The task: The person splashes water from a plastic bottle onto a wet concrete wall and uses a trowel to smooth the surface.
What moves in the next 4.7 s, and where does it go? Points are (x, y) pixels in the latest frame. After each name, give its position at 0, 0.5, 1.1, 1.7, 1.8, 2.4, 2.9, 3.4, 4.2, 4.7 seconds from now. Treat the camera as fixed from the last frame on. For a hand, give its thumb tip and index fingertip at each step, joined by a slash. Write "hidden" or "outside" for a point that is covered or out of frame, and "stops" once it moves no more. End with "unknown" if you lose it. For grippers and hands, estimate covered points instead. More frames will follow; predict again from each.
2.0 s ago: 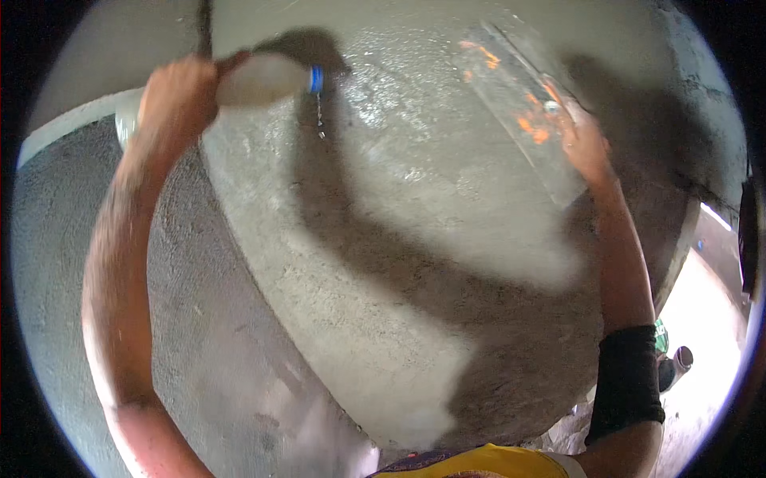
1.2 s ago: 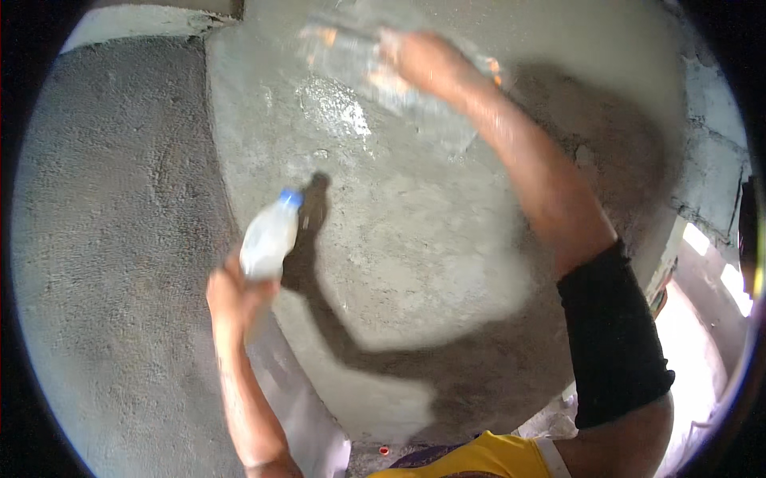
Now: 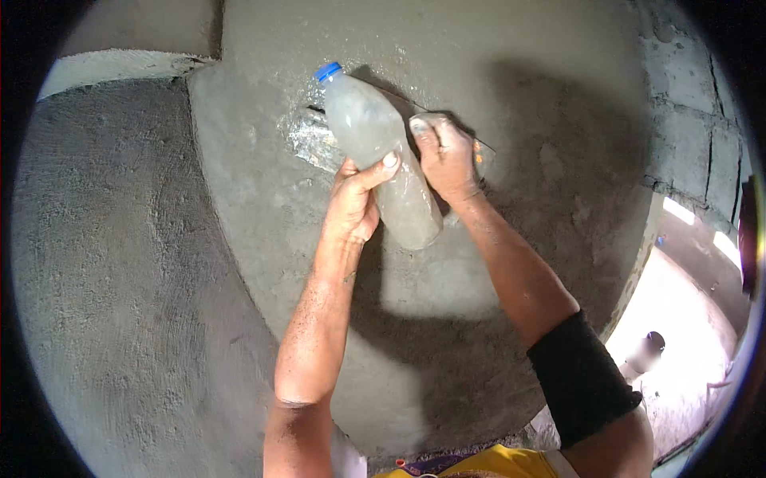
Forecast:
plastic water bottle with blue cap: (383, 161) (435, 144) (490, 160) (610, 137) (625, 185) (635, 224) (637, 227) (632, 226) (618, 231) (642, 246)
rectangular metal trowel: (407, 134) (366, 141) (330, 279) (297, 175) (317, 110) (321, 45) (297, 50) (315, 56) (286, 44) (408, 124)
left hand: (392, 153)/(386, 136) (406, 130)/(404, 121) (333, 296)/(311, 280) (298, 171)/(281, 139) (310, 97)/(297, 67) (317, 40)/(307, 13) (297, 35)/(285, 11) (316, 40)/(305, 14) (294, 13)/outside (404, 124)/(418, 90)
right hand: (413, 126)/(415, 122) (433, 169)/(437, 144) (507, 170)/(481, 126) (620, 148)/(623, 110) (636, 196)/(641, 156) (636, 239)/(652, 215) (641, 241)/(659, 219) (635, 242)/(652, 219) (619, 246)/(639, 221) (639, 258)/(656, 239)

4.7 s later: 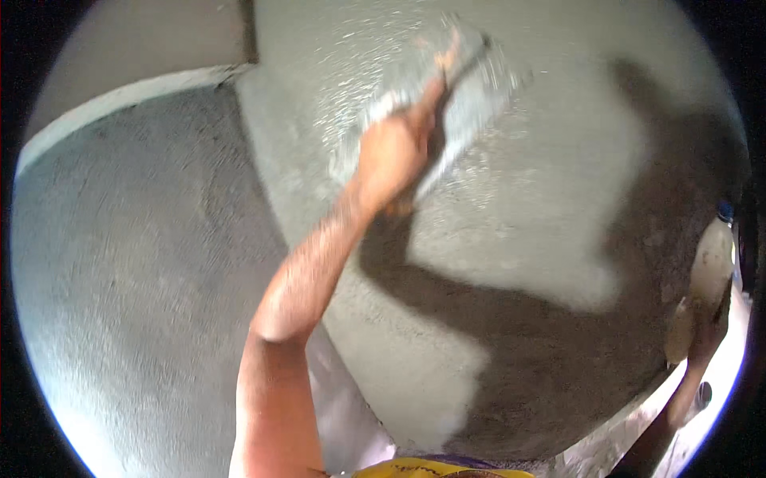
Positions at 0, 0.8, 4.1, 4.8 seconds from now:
plastic water bottle with blue cap: (706, 287) (350, 65) hidden hidden
rectangular metal trowel: (425, 119) (373, 383) (291, 205) (307, 250)
left hand: (421, 119)/(433, 80) (369, 392)/(356, 372) (283, 200)/(263, 182) (305, 251)/(283, 232)
right hand: (700, 301)/(722, 280) (367, 87)/(355, 53) unknown

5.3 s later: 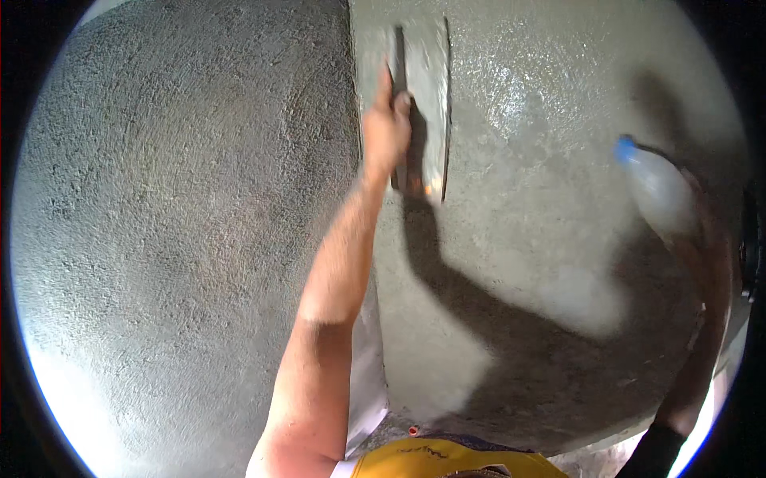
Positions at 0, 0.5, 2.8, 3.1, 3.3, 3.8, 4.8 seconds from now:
plastic water bottle with blue cap: (673, 215) outside hidden hidden (724, 328) (723, 311) (698, 299)
rectangular metal trowel: (407, 110) (414, 302) (416, 110) (425, 87) (401, 130) (404, 126) (419, 188)
left hand: (407, 99)/(385, 71) (409, 314)/(402, 287) (412, 99)/(391, 79) (426, 83)/(404, 61) (403, 119)/(379, 100) (400, 117)/(377, 97) (409, 188)/(390, 165)
right hand: (679, 249)/(692, 199) outside unknown

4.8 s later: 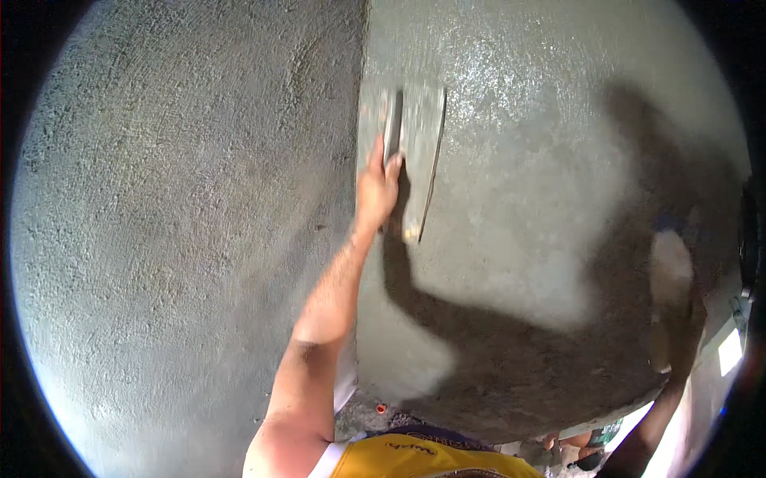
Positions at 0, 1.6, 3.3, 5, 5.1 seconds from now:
plastic water bottle with blue cap: (670, 293) hidden (682, 366) (679, 318) (680, 331)
rectangular metal trowel: (401, 161) (387, 88) (390, 66) (438, 3) outside
left hand: (391, 161)/(372, 136) (384, 70)/(372, 73) (393, 27)/(381, 31) outside outside

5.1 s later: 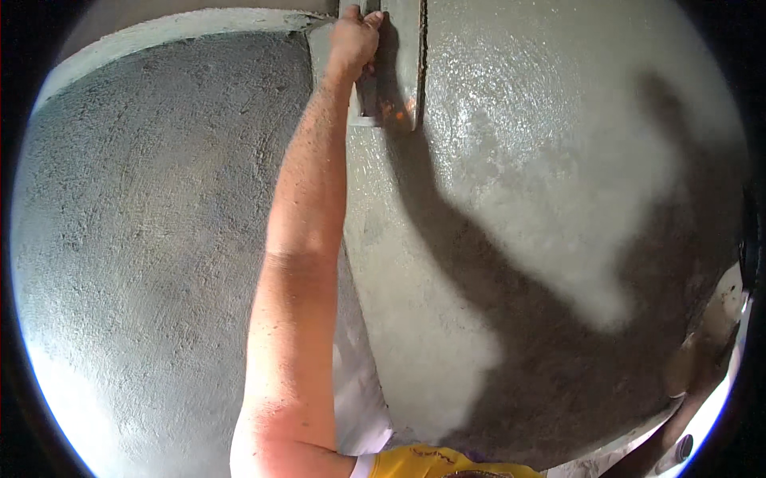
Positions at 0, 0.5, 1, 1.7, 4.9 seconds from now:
plastic water bottle with blue cap: (711, 332) (719, 345) (711, 331) (692, 292) hidden
rectangular metal trowel: (383, 54) (390, 53) (399, 283) (382, 274) (391, 147)
left hand: (388, 18)/(372, 21) outside/(372, 1) (397, 290)/(387, 282) (381, 280)/(370, 274) (395, 128)/(384, 146)

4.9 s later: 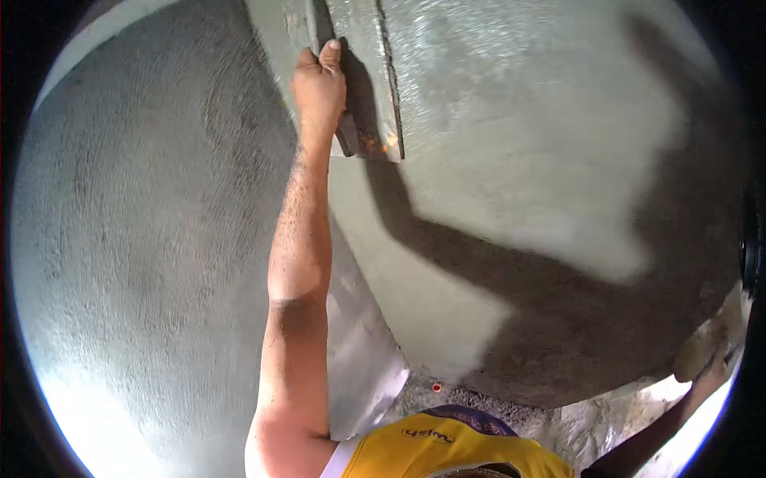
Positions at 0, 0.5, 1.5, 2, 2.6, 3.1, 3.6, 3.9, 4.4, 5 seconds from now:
plastic water bottle with blue cap: hidden (717, 341) (727, 342) (723, 298) hidden (722, 147) hidden hidden hidden hidden
rectangular metal trowel: (347, 72) (390, 149) (511, 47) (387, 22) (410, 219) (399, 200) (531, 68) (484, 172) (555, 104) (524, 42)
left hand: (347, 50)/(339, 72) (376, 149)/(365, 154) (497, 37)/(470, 34) (388, 15)/(368, 30) (403, 233)/(387, 236) (394, 210)/(377, 215) (559, 67)/(529, 63) (479, 187)/(460, 167) (580, 118)/(559, 109) (527, 38)/(495, 36)

